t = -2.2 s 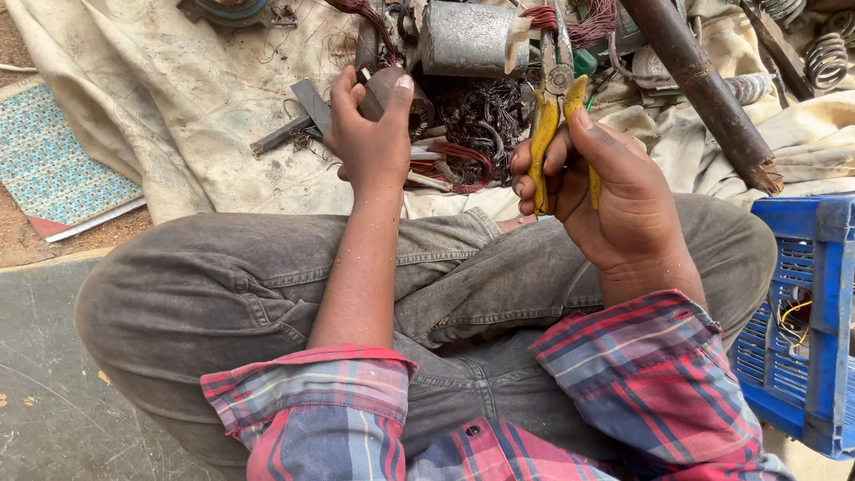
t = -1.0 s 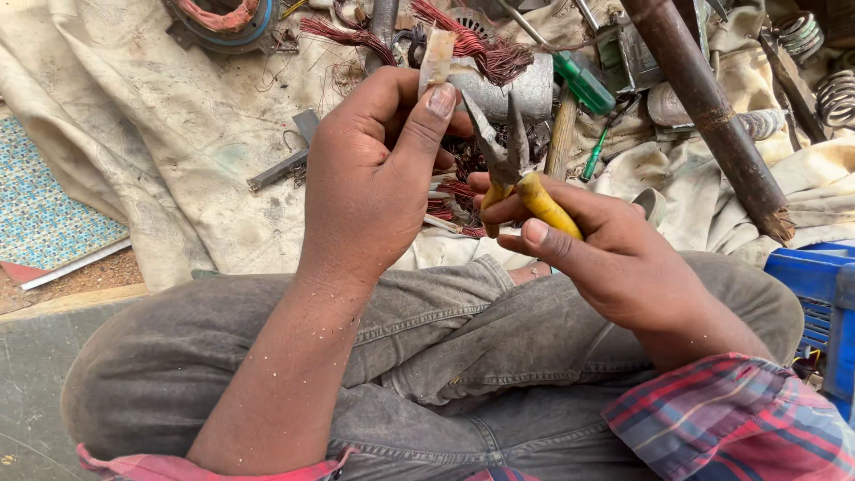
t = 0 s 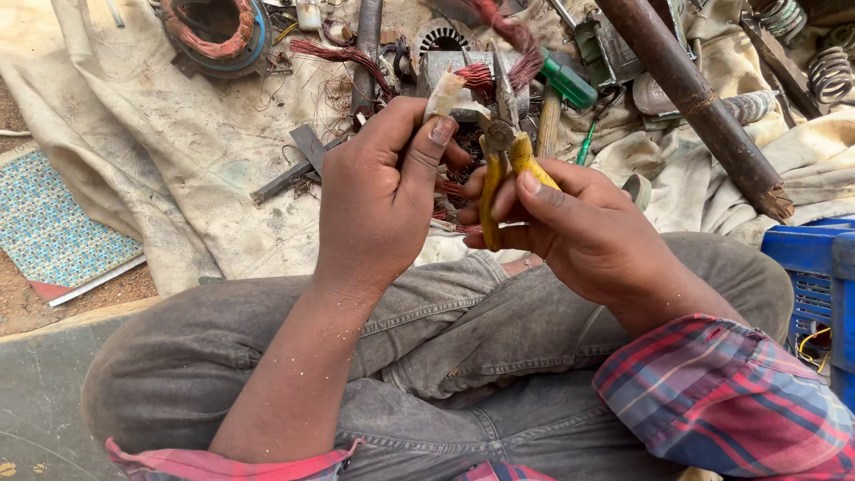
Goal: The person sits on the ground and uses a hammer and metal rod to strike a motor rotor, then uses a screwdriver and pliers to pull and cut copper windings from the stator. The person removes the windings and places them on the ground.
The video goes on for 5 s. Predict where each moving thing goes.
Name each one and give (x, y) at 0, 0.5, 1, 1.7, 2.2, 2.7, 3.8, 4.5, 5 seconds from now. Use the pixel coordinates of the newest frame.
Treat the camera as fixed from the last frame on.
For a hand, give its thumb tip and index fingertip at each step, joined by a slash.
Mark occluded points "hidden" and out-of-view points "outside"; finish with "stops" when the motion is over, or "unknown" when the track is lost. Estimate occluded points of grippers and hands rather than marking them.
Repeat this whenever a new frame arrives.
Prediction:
yellow-handled pliers: (505, 147) (505, 146) (533, 127) (533, 144) (590, 152) (600, 167) (515, 160) stops
bundle of copper windings: (514, 67) (493, 74) (520, 70) (530, 88) (579, 119) (609, 146) (503, 105) (496, 111) (485, 115)
white insulating paper sleeve: (444, 96) (430, 92) (427, 86) (457, 116) (480, 134) (495, 156) (430, 99) hidden hidden
left hand: (447, 123)/(453, 134) (440, 120)/(458, 146) (433, 120)/(458, 164) (459, 161)/(448, 182) (487, 154)/(513, 199) (502, 173)/(510, 228) (447, 137)/(444, 170) (377, 91)/outside (448, 133)/(434, 156)
right hand: (525, 177)/(490, 199) (517, 171)/(482, 182) (515, 167)/(511, 166) (522, 175)/(521, 175) (555, 192)/(557, 188) (573, 158)/(565, 144) (531, 173)/(516, 213) (506, 211)/(507, 209) (515, 202)/(525, 191)

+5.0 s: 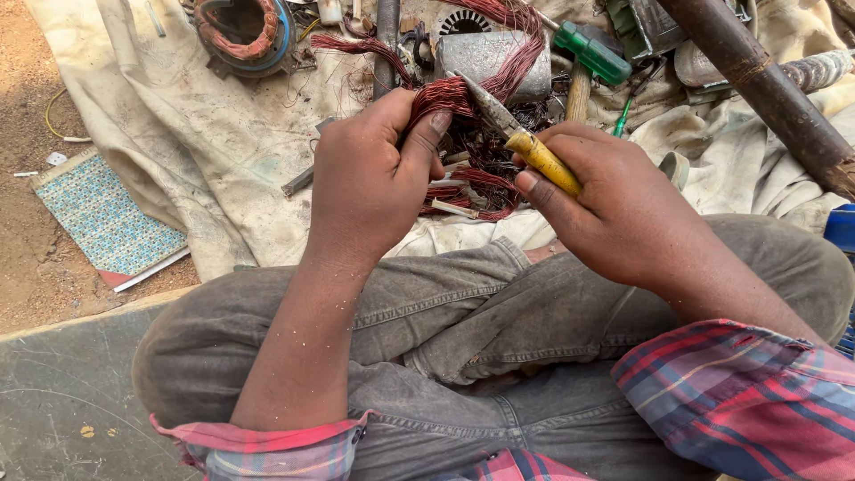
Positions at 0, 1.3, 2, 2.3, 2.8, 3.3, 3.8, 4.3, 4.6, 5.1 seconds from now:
yellow-handled pliers: (518, 138) (558, 47) (668, 85) (669, 93) (623, 81) (597, 59) (614, 59) (598, 59) (572, 100) (596, 55)
cylindrical motor stator: (411, 131) (411, 131) (411, 131) (411, 131) (416, 141) (413, 136) (415, 146) (382, 161) (388, 185) (379, 149)
bundle of copper windings: (474, 91) (443, 55) (541, 197) (501, 175) stops
left hand: (447, 113)/(436, 138) (415, 82)/(433, 117) (523, 190)/(521, 193) (401, 163)/(384, 109) (419, 116)/(378, 128) (438, 133)/(391, 119) (439, 154)/(373, 107) (414, 175)/(315, 126) (427, 217)/(304, 135) (301, 188)/(390, 96)
right hand: (521, 182)/(534, 171) (551, 78)/(556, 88) (709, 73)/(654, 101) (707, 87)/(655, 105) (630, 98)/(589, 124) (595, 93)/(560, 110) (607, 89)/(573, 95) (588, 109)/(565, 95) (567, 151)/(550, 117) (587, 104)/(563, 107)

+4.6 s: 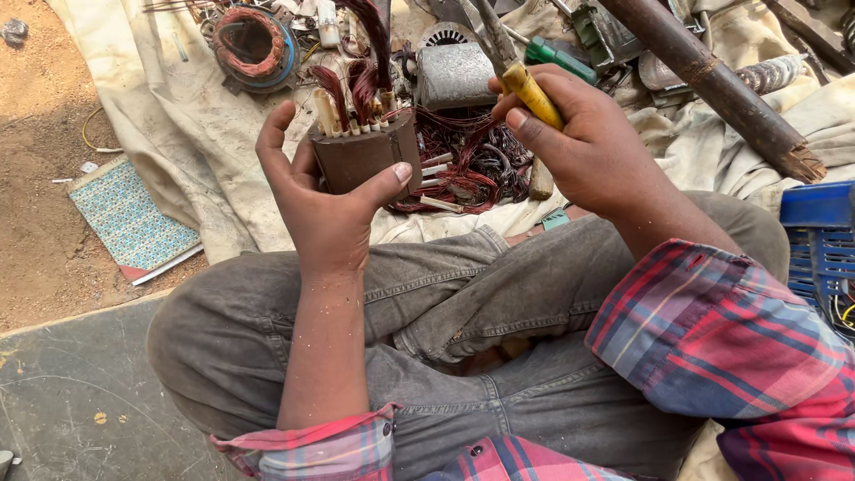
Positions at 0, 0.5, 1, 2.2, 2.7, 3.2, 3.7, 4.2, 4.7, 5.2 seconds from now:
yellow-handled pliers: (512, 73) (531, 40) (488, 101) (484, 120) (475, 136) (494, 171) (644, 67) (533, 113) (545, 135) (505, 95)
cylindrical motor stator: (367, 154) (338, 107) (360, 122) (373, 125) (375, 125) (419, 140) (429, 150) (361, 121) (350, 129) (378, 124)
left hand: (399, 177)/(297, 113) (291, 144)/(367, 79) (404, 147)/(351, 84) (442, 143)/(352, 83) (438, 156)/(360, 66) (417, 161)/(424, 88) (466, 161)/(418, 102) (392, 123)/(330, 107) (374, 120)/(314, 120) (433, 129)/(318, 82)
right hand: (511, 115)/(498, 91) (526, 79)/(511, 86) (494, 144)/(487, 105) (483, 150)/(503, 141) (518, 123)/(518, 194) (528, 162)/(530, 232) (672, 110)/(634, 170) (531, 148)/(557, 123) (582, 153)/(562, 132) (521, 132)/(519, 103)

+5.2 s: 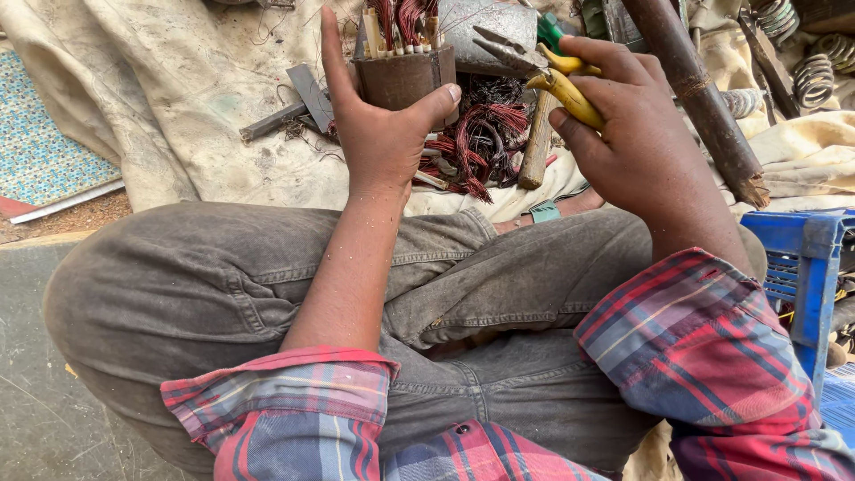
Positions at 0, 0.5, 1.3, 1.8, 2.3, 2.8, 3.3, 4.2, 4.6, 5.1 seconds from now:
yellow-handled pliers: (545, 73) (527, 79) (513, 117) (543, 103) (570, 75) (539, 103) (515, 162) (549, 128) (547, 130) (547, 178)
cylindrical motor stator: (406, 76) (427, 82) (452, 86) (468, 93) (408, 68) (424, 99) (424, 113) (452, 96) (455, 120) (446, 145)
bundle of copper windings: hidden hidden hidden hidden hidden (519, 32) (546, 65) (555, 42) (606, 87) (555, 61)
left hand: (452, 95)/(326, 6) (480, 109)/(367, 12) (476, 132)/(439, 13) (496, 136)/(451, 27) (461, 95)/(383, 22) (471, 132)/(409, 23) (456, 174)/(422, 33) (481, 157)/(439, 13) (482, 186)/(449, 33) (457, 215)/(451, 51)
right hand: (554, 118)/(556, 86) (537, 125)/(541, 87) (596, 149)/(554, 211) (621, 131)/(589, 202) (564, 131)/(564, 92) (529, 143)/(548, 112) (512, 239)/(515, 200) (545, 182)/(552, 147) (536, 158)/(546, 119) (596, 252)/(553, 228)

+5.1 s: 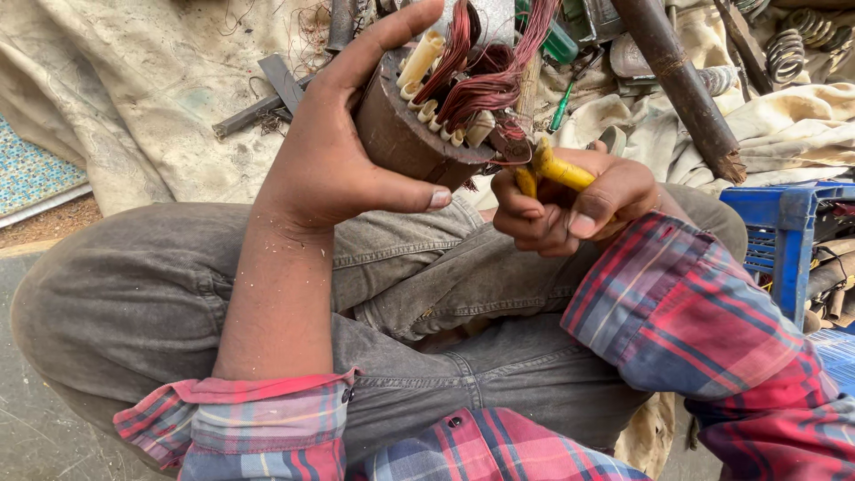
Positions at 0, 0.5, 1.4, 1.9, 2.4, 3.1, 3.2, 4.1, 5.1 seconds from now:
yellow-handled pliers: (532, 158) (542, 143) (523, 129) (556, 100) (581, 67) (552, 81) (548, 118) outside hidden
cylindrical motor stator: (425, 127) (434, 132) (428, 108) (447, 90) (364, 81) (364, 71) stops
bundle of copper windings: (534, 33) (570, 43) (577, 35) (568, 15) (484, 28) (471, 4) (470, 75) (420, 8) (475, 98)
left hand: (440, 199)/(425, 25) (423, 184)/(423, 24) (434, 184)/(415, 15) (461, 144)/(426, 11) (401, 97)/(328, 31) (381, 58)/outside (473, 122)/(544, 36) (402, 39)/(388, 38) (438, 88)/(442, 150)
right hand: (585, 231)/(540, 209) (636, 241)/(574, 237) (544, 227)/(512, 185) (605, 167)/(560, 174) (557, 120)/(593, 78) (537, 127)/(600, 80) (525, 143)/(567, 124) (499, 31)/(503, 16) (459, 165)/(519, 74)

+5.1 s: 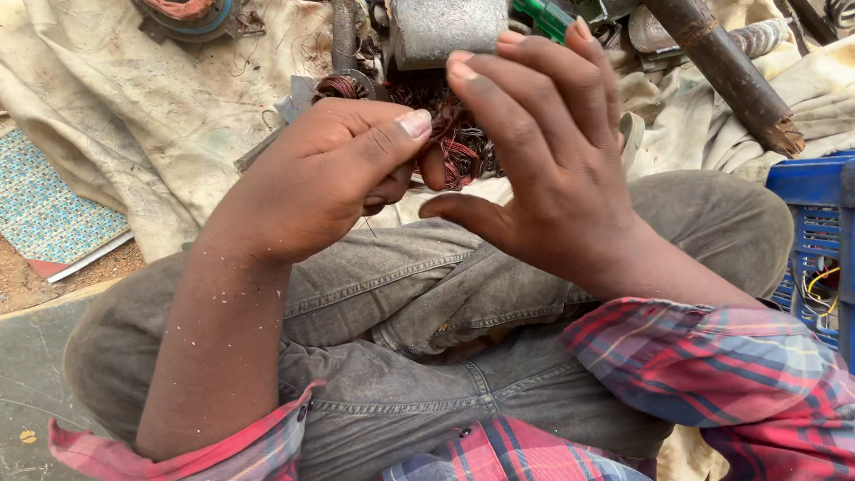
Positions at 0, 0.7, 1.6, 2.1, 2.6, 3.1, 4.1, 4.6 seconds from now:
bundle of copper windings: hidden hidden (447, 136) (461, 133) (475, 116) (444, 105) (424, 84) (416, 93)
bundle of copper windings: (448, 123) (442, 29) hidden hidden hidden hidden (413, 85) (410, 95)
left hand: (405, 121)/(423, 177) (481, 144)/(528, 119) (370, 45)/(370, 61) (368, 70)/(357, 84) unknown
right hand: (434, 196)/(480, 100) (489, 111)/(486, 147) (465, 111)/(435, 102) (470, 108)/(447, 100) (492, 120)/(474, 98) (464, 85)/(447, 74) (481, 117)/(432, 38) (453, 171)/(394, 59)

